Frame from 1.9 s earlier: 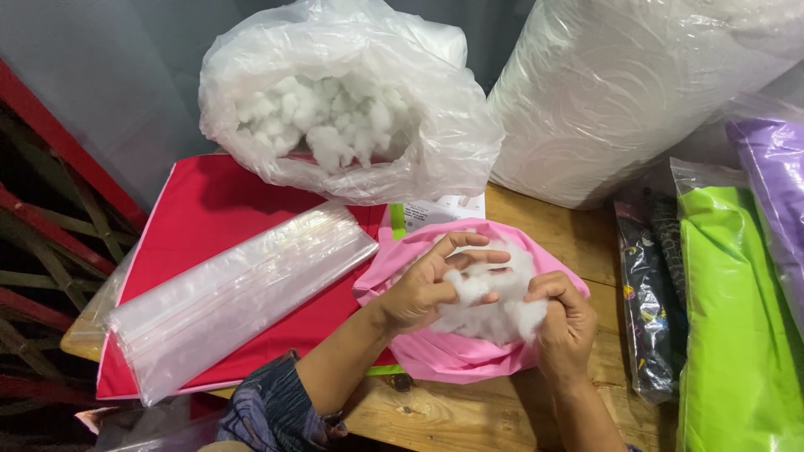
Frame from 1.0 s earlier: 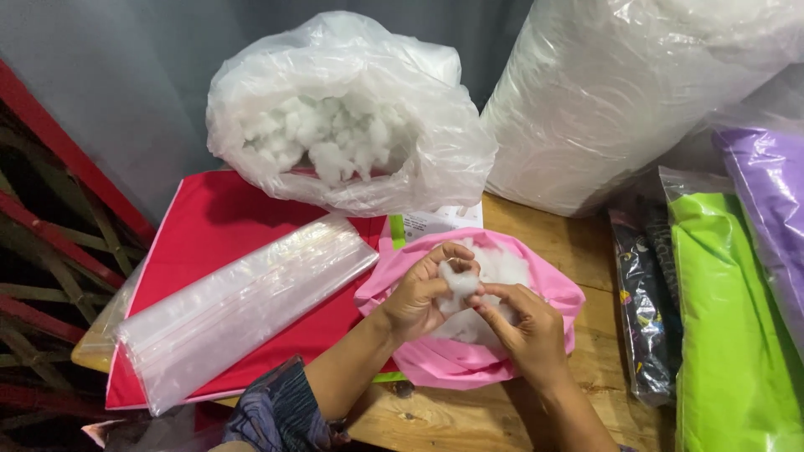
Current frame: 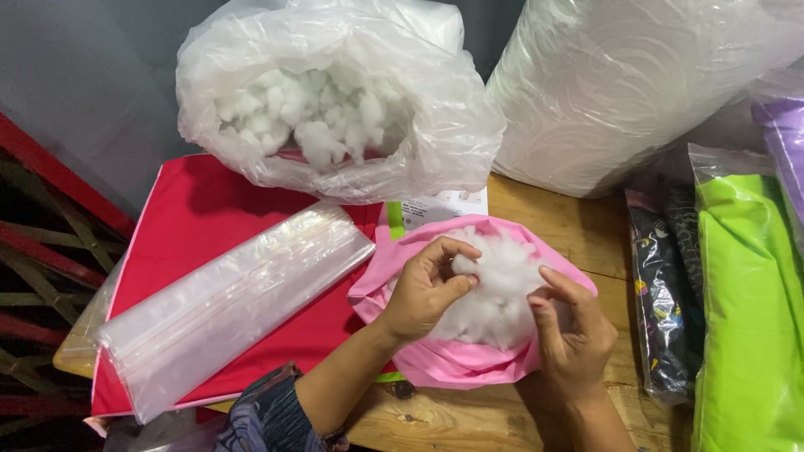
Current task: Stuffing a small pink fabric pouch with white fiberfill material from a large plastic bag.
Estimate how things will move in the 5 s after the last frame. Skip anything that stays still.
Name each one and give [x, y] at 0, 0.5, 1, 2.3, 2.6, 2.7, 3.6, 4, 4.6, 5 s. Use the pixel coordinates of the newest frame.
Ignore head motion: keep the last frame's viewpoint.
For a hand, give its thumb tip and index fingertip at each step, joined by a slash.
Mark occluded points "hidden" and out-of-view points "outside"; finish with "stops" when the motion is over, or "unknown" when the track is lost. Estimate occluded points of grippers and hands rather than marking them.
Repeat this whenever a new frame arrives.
white fiberfill clump: [498, 269] [506, 272] [515, 276] [479, 286] [529, 280] [560, 278] [484, 241] [493, 245] [484, 253] [514, 253]
left hand: [477, 279]/[477, 259] [479, 283]/[473, 268] [473, 284]/[476, 256] [461, 320]/[456, 264] [489, 294]/[491, 253] [528, 288]/[536, 247] [505, 247]/[515, 235] [511, 256]/[520, 247] [508, 266]/[513, 257] [501, 250]/[495, 251]
right hand: [533, 299]/[547, 274] [537, 291]/[540, 283] [562, 282]/[569, 279] [515, 309]/[488, 291] [572, 273]/[553, 252] [598, 252]/[584, 227] unknown

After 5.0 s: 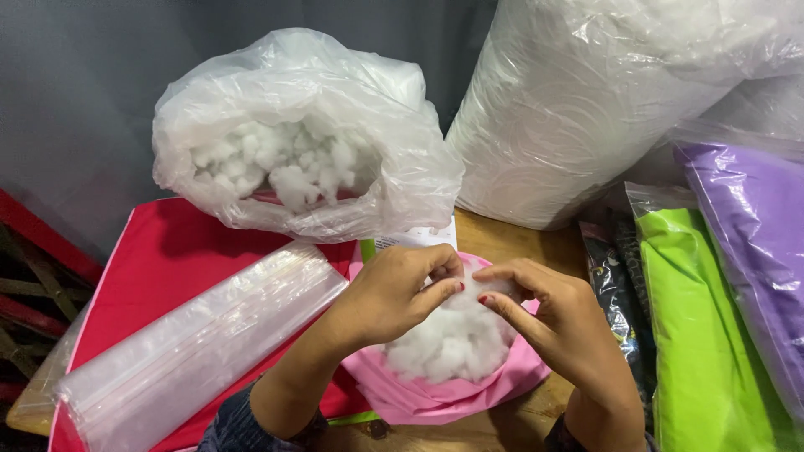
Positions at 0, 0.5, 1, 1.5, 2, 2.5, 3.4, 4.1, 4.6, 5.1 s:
white fiberfill clump: [470, 286] [474, 286] [490, 274] [466, 281] [452, 292] hidden hidden hidden hidden hidden
handful of white fiberfill: hidden hidden hidden hidden hidden hidden [331, 168] [450, 253] [467, 252] [467, 251]
left hand: [458, 284]/[453, 285] [451, 282]/[449, 286] [400, 252]/[402, 253] [437, 288]/[438, 280] [428, 331]/[421, 319] [308, 221]/[301, 186] [321, 165]/[324, 172] [455, 229]/[445, 201] [469, 251]/[466, 235] [469, 246]/[461, 246]
right hand: [482, 306]/[477, 279] [506, 296]/[498, 291] [568, 285]/[560, 278] [497, 284]/[498, 274] [455, 338]/[459, 309] [401, 300]/[399, 262] [343, 164]/[338, 158] [464, 245]/[464, 216] [503, 284]/[501, 250] [518, 284]/[518, 265]

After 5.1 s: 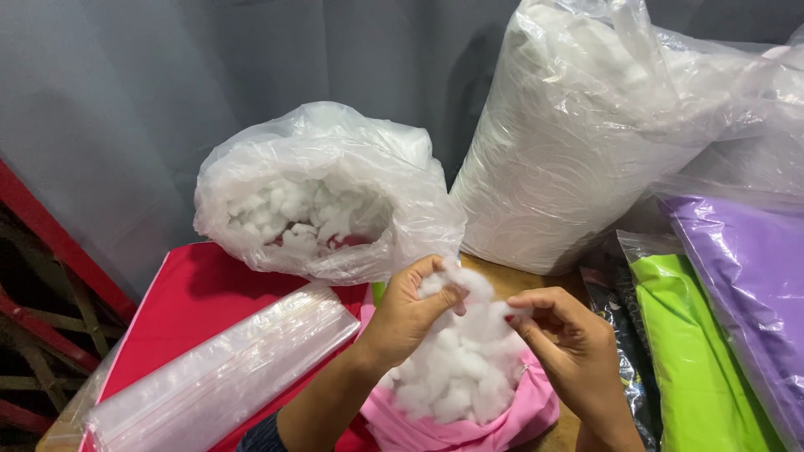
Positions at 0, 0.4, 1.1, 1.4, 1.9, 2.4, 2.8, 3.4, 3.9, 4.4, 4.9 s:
handful of white fiberfill: [465, 291] [430, 266] [438, 282] [456, 300] [453, 310] [458, 319] [436, 308] [451, 334] [449, 314] [454, 305] [462, 298]
left hand: [467, 287]/[460, 287] [438, 266]/[434, 270] [452, 287]/[439, 289] [463, 304]/[457, 303] [458, 319]/[457, 310] [451, 334]/[466, 305] [441, 316]/[446, 314] [425, 355]/[428, 360] [461, 334]/[470, 303] [451, 327]/[483, 265] [467, 312]/[479, 285]
right hand: [512, 322]/[511, 305] [527, 320]/[523, 280] [479, 356]/[461, 325] [522, 340]/[507, 309] [457, 349]/[462, 345] [484, 344]/[483, 310] [515, 329]/[517, 313] [458, 383]/[455, 353] [475, 371]/[477, 332] [491, 324]/[489, 277] [506, 311]/[508, 283]

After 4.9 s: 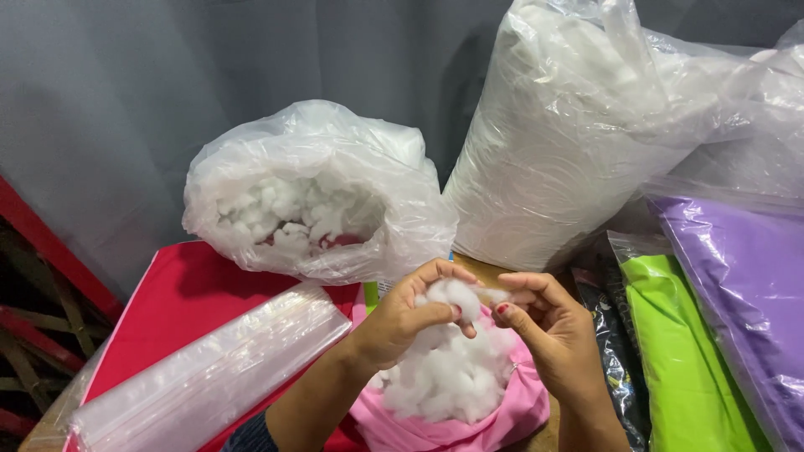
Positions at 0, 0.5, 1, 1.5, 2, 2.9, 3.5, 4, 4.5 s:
handful of white fiberfill: [455, 299] [455, 302] [442, 309] [438, 323] [450, 320] [455, 317] [486, 307] [456, 282] [473, 295]
left hand: [460, 312]/[471, 286] [468, 309]/[457, 290] [434, 321]/[449, 309] [424, 336]/[439, 320] [462, 334]/[456, 318] [454, 321]/[475, 271] [469, 323]/[467, 315] [451, 287]/[440, 277] [461, 296]/[453, 302]
right hand: [499, 311]/[501, 283] [577, 302]/[581, 295] [482, 341]/[478, 333] [478, 362]/[464, 338] [484, 339]/[478, 326] [454, 334]/[451, 299] [516, 307]/[513, 300] [520, 325]/[519, 319] [496, 322]/[495, 314]

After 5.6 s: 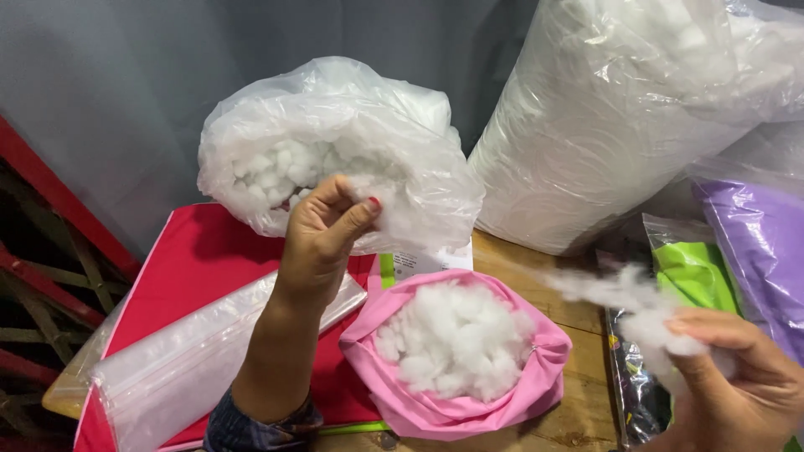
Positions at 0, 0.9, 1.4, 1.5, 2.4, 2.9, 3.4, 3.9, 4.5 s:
handful of white fiberfill: [634, 308] [469, 322] hidden hidden hidden hidden hidden hidden hidden
small white fiberfill tuft: hidden hidden hidden hidden hidden [542, 317] [516, 306] stops
left hand: [376, 205]/[362, 211] [466, 350]/[464, 327] [437, 368]/[431, 345] [444, 370]/[442, 338] [466, 351]/[468, 308] [510, 341]/[518, 296] [513, 322]/[504, 271] [502, 313]/[499, 279] [502, 316]/[503, 280]
right hand: [671, 334]/[689, 327] [482, 345]/[478, 310] [480, 366]/[471, 344] [480, 368]/[471, 340] [466, 334]/[468, 301] [566, 277]/[525, 239] [531, 299]/[544, 240] [525, 320]/[521, 277] [541, 324]/[544, 300]

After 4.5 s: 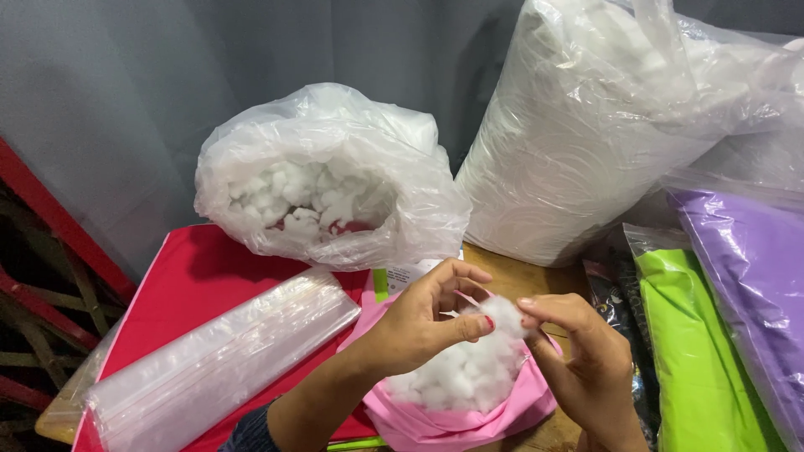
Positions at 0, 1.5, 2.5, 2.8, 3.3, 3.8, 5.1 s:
small white fiberfill tuft: [502, 318] [601, 308] [472, 319] hidden hidden hidden hidden
left hand: [488, 322]/[489, 288] [435, 308]/[434, 302] [415, 342]/[424, 349] [433, 349]/[442, 324] [441, 362]/[442, 315] [454, 362]/[458, 316] [478, 389]/[451, 313]
right hand: [526, 329]/[527, 306] [606, 315]/[626, 284] [511, 339]/[504, 324] [473, 358]/[463, 314] [437, 359]/[439, 308] [441, 373]/[448, 320] [443, 355]/[451, 313]

